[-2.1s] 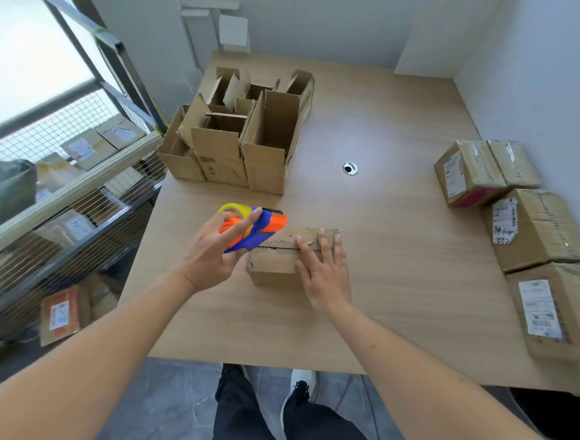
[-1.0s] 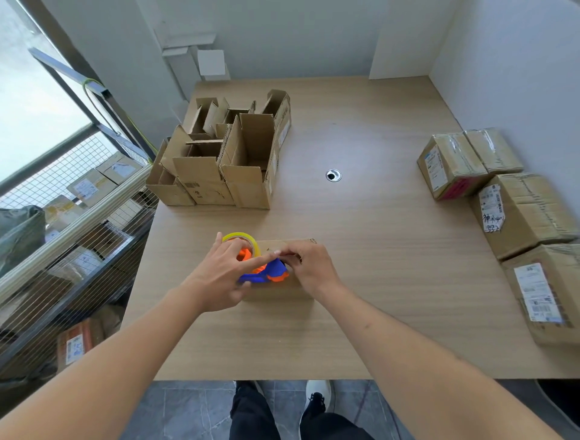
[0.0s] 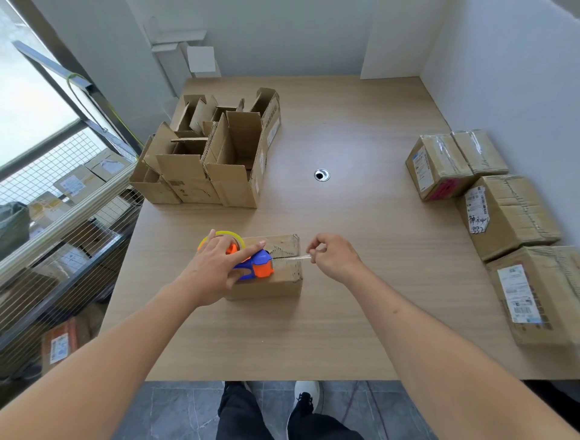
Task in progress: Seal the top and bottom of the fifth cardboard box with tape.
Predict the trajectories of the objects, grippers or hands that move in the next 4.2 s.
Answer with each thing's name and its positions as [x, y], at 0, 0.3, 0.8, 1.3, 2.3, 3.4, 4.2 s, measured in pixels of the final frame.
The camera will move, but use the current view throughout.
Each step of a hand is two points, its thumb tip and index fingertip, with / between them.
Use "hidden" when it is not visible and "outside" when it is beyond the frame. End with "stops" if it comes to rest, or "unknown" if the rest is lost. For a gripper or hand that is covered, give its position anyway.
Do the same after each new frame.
blue and orange tape dispenser: [239, 259] [240, 258] [241, 258] [241, 259] [161, 266] [185, 274] [184, 285]
small closed cardboard box: [266, 268] [266, 268] [266, 268] [263, 266] [252, 264] [261, 257] [260, 257]
left hand: [243, 266]/[260, 238] [245, 265]/[262, 238] [247, 264]/[263, 237] [250, 265]/[266, 239] [172, 251]/[188, 249] [199, 254]/[205, 261] [192, 262]/[198, 267]
right hand: [313, 251]/[311, 254] [309, 253]/[307, 256] [302, 255]/[306, 241] [287, 252]/[282, 234] [283, 252]/[283, 232] [213, 261]/[246, 229] [216, 262]/[247, 232]

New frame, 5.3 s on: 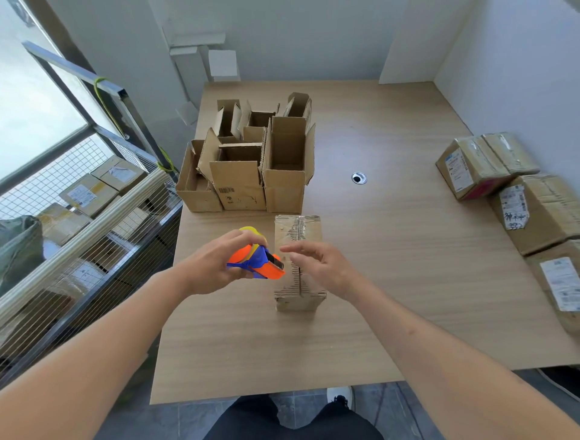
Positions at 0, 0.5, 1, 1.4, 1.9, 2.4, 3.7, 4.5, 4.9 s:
blue and orange tape dispenser: [254, 257] [267, 255] [270, 271] [270, 291] [252, 299] [226, 302] [252, 294] [243, 305] [234, 305]
left hand: [253, 273]/[267, 245] [263, 272]/[283, 245] [265, 285]/[291, 254] [272, 287]/[294, 256] [260, 286]/[283, 266] [238, 290]/[257, 271] [261, 280]/[277, 262] [246, 294]/[263, 274] [242, 294]/[256, 276]
right hand: [292, 257]/[283, 248] [291, 256]/[291, 253] [301, 267]/[302, 261] [305, 276]/[304, 274] [323, 287]/[322, 286] [334, 298]/[335, 295] [320, 268]/[324, 262] [296, 288]/[291, 260] [294, 290]/[290, 260]

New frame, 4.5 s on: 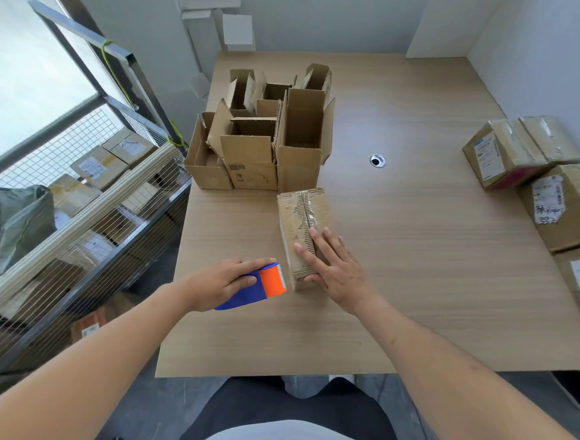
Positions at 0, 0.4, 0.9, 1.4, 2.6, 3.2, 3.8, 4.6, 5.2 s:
blue and orange tape dispenser: [250, 288] [241, 287] [248, 289] [249, 269] [244, 256] [265, 269] [285, 291] [259, 304] [268, 292]
left hand: [253, 276]/[272, 257] [249, 276]/[265, 259] [254, 268]/[257, 264] [248, 256]/[256, 233] [245, 272]/[256, 242] [261, 284]/[280, 255] [277, 287]/[301, 256] [265, 293]/[281, 265] [274, 282]/[287, 256]
right hand: [306, 273]/[302, 244] [304, 275]/[301, 244] [290, 274]/[302, 249] [299, 280]/[306, 249] [297, 293]/[299, 256] [301, 262]/[295, 250] [317, 272]/[316, 272] [357, 269]/[358, 268] [350, 263]/[346, 249]

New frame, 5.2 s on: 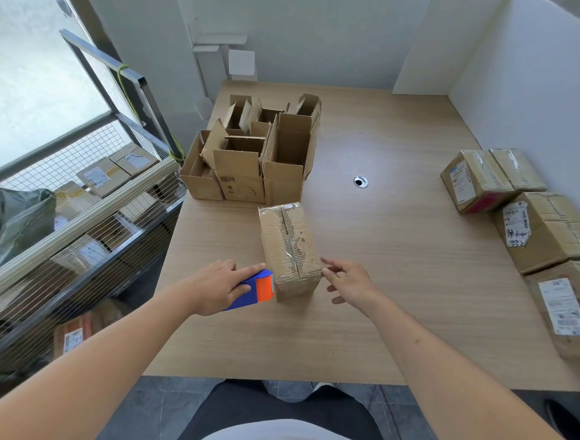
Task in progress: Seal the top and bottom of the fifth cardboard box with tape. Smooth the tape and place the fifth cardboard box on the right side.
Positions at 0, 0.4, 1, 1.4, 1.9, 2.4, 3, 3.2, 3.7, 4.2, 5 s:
blue and orange tape dispenser: [243, 291] [245, 291] [246, 292] [244, 293] [248, 298] [246, 305] [237, 309] [243, 311] [242, 304] [235, 296] [229, 291]
left hand: [249, 282]/[263, 259] [251, 282]/[265, 260] [253, 283]/[267, 259] [252, 285]/[265, 261] [253, 288]/[264, 263] [242, 297]/[256, 270] [239, 296]/[250, 272] [249, 291]/[252, 291] [244, 283]/[245, 286] [238, 286]/[239, 267] [259, 275]/[262, 262]
right hand: [323, 269]/[321, 257] [307, 280]/[310, 263] [310, 280]/[319, 262] [312, 276]/[318, 253] [285, 283]/[279, 250] [282, 282]/[280, 250] [279, 282]/[276, 250] [278, 283]/[276, 251] [276, 282]/[276, 252] [273, 283]/[279, 254] [279, 291]/[287, 253]

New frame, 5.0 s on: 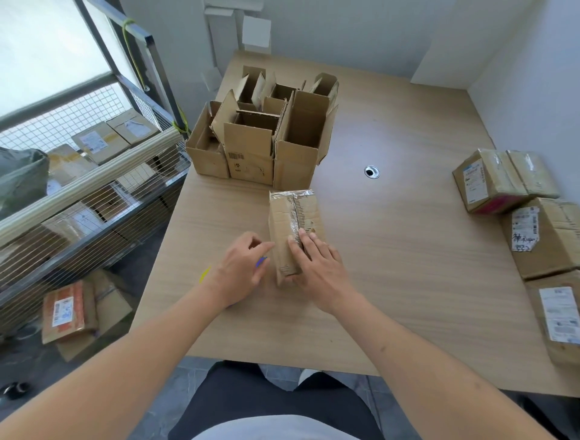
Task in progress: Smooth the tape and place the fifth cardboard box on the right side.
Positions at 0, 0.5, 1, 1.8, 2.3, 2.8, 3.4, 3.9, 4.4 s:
blue and orange tape dispenser: [232, 272] [231, 302] stops
small closed cardboard box: [295, 232] [298, 235] [302, 236] [308, 239] [312, 253] [325, 262] [343, 257] [332, 245] [323, 246]
left hand: [266, 259]/[270, 246] [290, 273]/[289, 271] [294, 271]/[291, 271] [307, 275]/[309, 272] [305, 266]/[324, 256] [309, 266]/[318, 241] [310, 281]/[319, 259] [309, 296]/[318, 267] [304, 289]/[311, 269]
right hand: [285, 277]/[295, 239] [318, 272]/[311, 260] [333, 270]/[329, 263] [321, 287]/[350, 247] [326, 299]/[357, 244] [346, 285]/[345, 245] [321, 300]/[347, 237] [327, 297]/[332, 230] [331, 289]/[323, 231]

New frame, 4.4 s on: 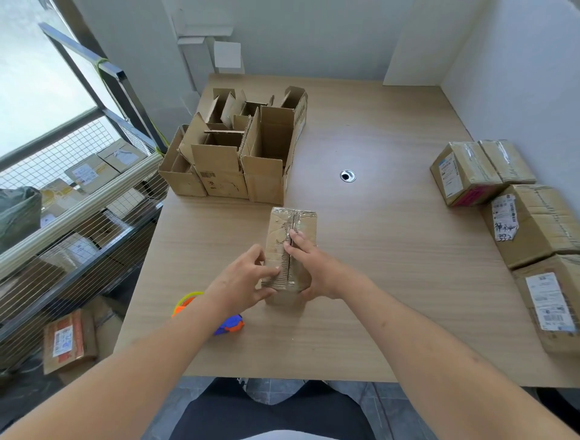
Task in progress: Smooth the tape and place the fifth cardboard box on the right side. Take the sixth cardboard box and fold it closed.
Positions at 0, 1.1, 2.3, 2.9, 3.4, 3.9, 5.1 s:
small closed cardboard box: [290, 254] [288, 251] [431, 247] [518, 261] [500, 250] [492, 226] [495, 222]
left hand: [273, 299]/[278, 278] [234, 267]/[240, 239] [390, 209]/[395, 168] [491, 229]/[493, 195] [483, 220]/[480, 194] [493, 217]/[481, 196] [439, 185]/[422, 161]
right hand: [301, 296]/[290, 240] [250, 272]/[283, 241] [414, 243]/[460, 198] [518, 260]/[569, 221] [504, 247]/[538, 220] [505, 226]/[523, 203] [460, 176]/[446, 162]

